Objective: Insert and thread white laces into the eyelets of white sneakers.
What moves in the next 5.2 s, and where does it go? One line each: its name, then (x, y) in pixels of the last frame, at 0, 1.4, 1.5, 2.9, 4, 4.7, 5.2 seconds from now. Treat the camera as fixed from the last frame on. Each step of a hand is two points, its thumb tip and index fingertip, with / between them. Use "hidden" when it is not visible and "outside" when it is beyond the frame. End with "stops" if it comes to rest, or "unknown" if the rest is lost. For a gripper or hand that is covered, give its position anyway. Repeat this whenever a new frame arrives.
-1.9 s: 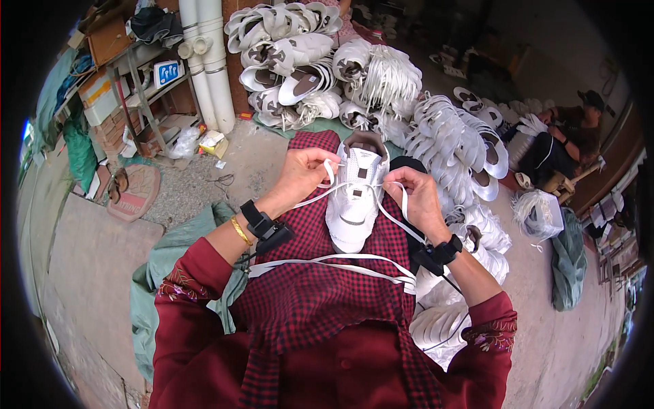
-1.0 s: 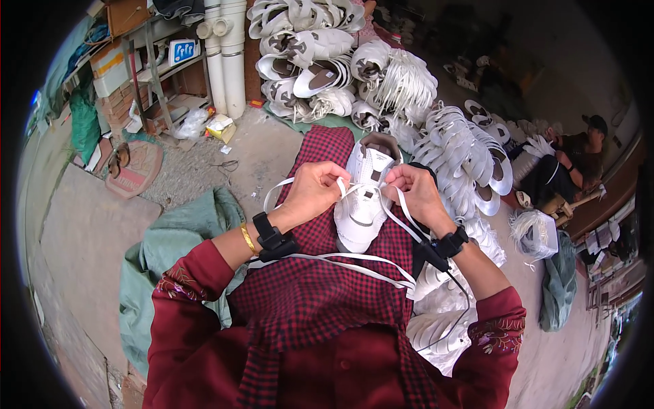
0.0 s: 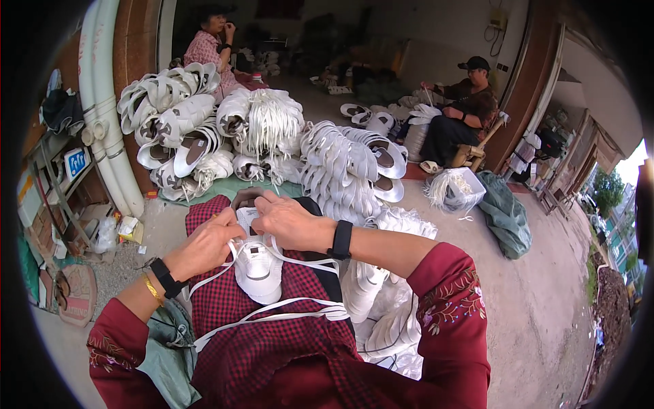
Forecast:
white sneaker with brown lining: (256, 251) (265, 250) (265, 250) (273, 241) (265, 243) (262, 246) (256, 247)
flat white shoelace: (253, 242) (267, 241) (269, 240) (260, 233) (250, 238) (258, 234) (251, 239)
left hand: (229, 244)/(241, 235) (263, 223)/(266, 225) (262, 222)/(266, 225) (117, 218)/(109, 206) (209, 220)/(202, 215) (247, 243)/(248, 232) (235, 240)/(241, 226)
right hand: (270, 238)/(260, 227) (257, 207)/(252, 216) (260, 208)/(254, 214) (376, 177)/(383, 170) (282, 240)/(271, 231) (264, 236)/(267, 238) (261, 233)/(272, 239)

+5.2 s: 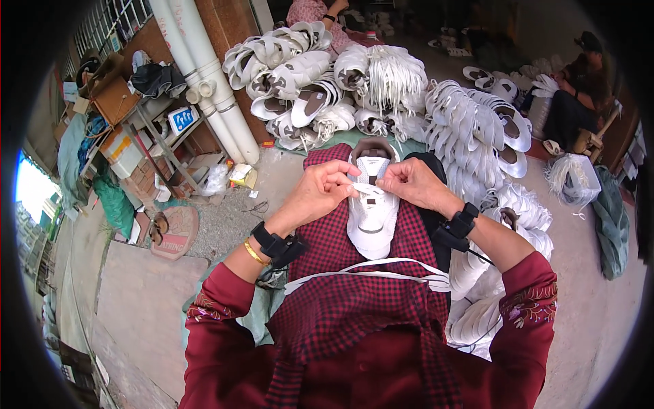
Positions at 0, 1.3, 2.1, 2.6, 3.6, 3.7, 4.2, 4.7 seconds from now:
left hand: (352, 188)/(359, 175) (332, 182)/(333, 172) (321, 182)/(323, 172) (246, 186)/(247, 179) (222, 179)/(223, 170) (273, 171)/(276, 162) (351, 179)/(355, 175) (349, 181)/(352, 178)
right hand: (379, 184)/(391, 193) (408, 175)/(423, 184) (399, 190)/(398, 180) (450, 183)/(450, 177) (485, 178)/(482, 174) (435, 181)/(434, 178) (401, 181)/(402, 178) (394, 183)/(396, 178)

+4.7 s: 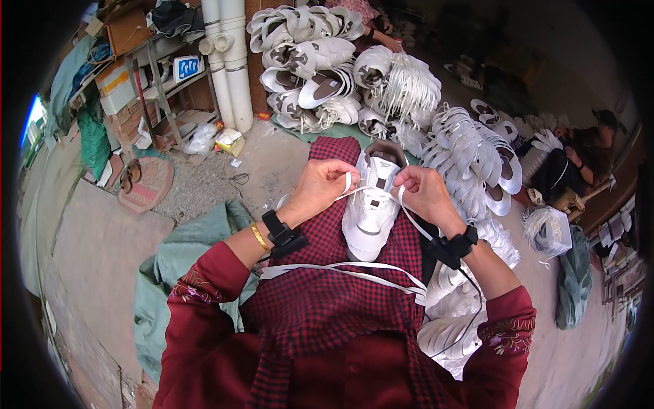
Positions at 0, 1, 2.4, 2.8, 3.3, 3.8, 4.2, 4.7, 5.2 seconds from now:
flat white shoelace: (376, 190) (374, 191) (395, 198) (378, 193) (383, 195) (382, 195) (385, 195) (382, 193) (388, 190)
left hand: (355, 177)/(358, 174) (356, 176)/(358, 176) (408, 176)/(405, 174) (368, 174)/(365, 176) (363, 178)/(363, 176) (373, 182)/(372, 179) (378, 177)/(387, 157) (382, 185)/(402, 148) (379, 182)/(400, 153)
right hand: (397, 191)/(400, 187) (382, 178)/(378, 171) (428, 169)/(440, 166) (385, 168)/(387, 156) (385, 162)/(386, 157) (385, 161)/(388, 158) (387, 161)/(387, 159) (399, 182)/(403, 170) (450, 176)/(453, 170)

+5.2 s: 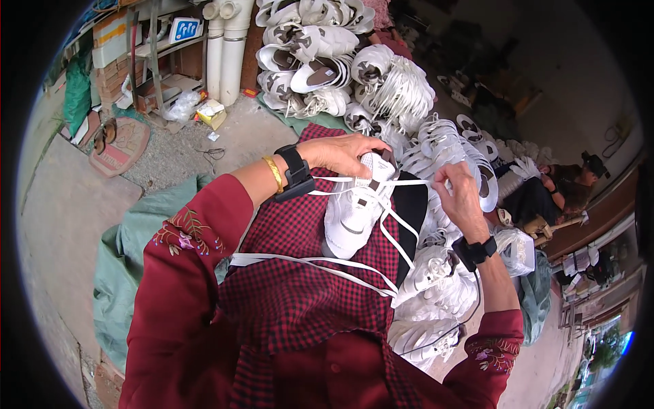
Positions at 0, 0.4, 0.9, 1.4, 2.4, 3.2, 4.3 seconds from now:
left hand: (366, 180)/(391, 155) (368, 182)/(371, 179) (369, 191)/(372, 192) (324, 146)/(327, 143) (349, 147)/(354, 143) unknown
right hand: (436, 186)/(440, 181) (408, 193)/(413, 192) (385, 197)/(392, 192) (387, 202)/(390, 180) (381, 135)/(372, 143) (392, 176)/(390, 175) (398, 173)/(395, 171)

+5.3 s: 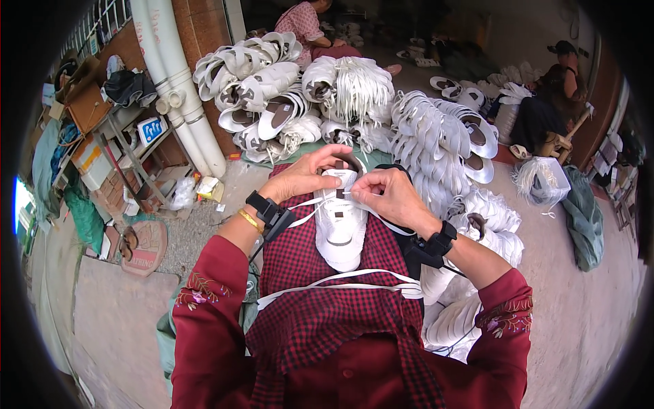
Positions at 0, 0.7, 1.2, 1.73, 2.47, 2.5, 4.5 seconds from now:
left hand: (341, 185)/(352, 162) (344, 185)/(343, 190) (339, 184)/(345, 179) (328, 193)/(328, 189) (328, 193)/(329, 193) (329, 193)/(328, 193) (246, 183)/(242, 174)
right hand: (357, 194)/(359, 193) (358, 191)/(361, 191) (351, 191)/(355, 189) (346, 192)/(347, 194) (346, 196)/(346, 184) (347, 196)/(347, 183) (429, 182)/(423, 171)

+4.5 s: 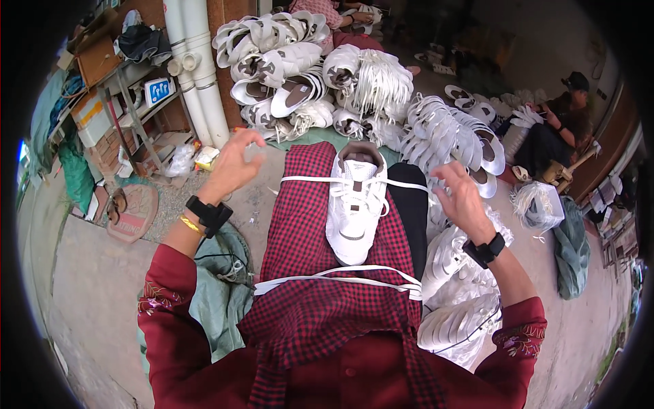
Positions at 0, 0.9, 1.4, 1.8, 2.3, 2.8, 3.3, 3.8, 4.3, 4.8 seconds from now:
left hand: (259, 159)/(256, 148) (311, 166)/(304, 172) (304, 182)/(306, 167) (338, 203)/(333, 191) (332, 198)/(338, 177) (304, 171)/(305, 166) (168, 154)/(168, 151) (174, 143)/(175, 136) (331, 168)/(338, 164) (333, 177)/(334, 174)
right hand: (444, 189)/(441, 177) (391, 191)/(382, 173) (389, 193)/(376, 178) (375, 192)/(373, 188) (413, 180)/(418, 177) (399, 189)/(399, 182) (525, 184)/(523, 179) (520, 170)/(519, 162) (386, 187)/(390, 184) (372, 184)/(378, 170)

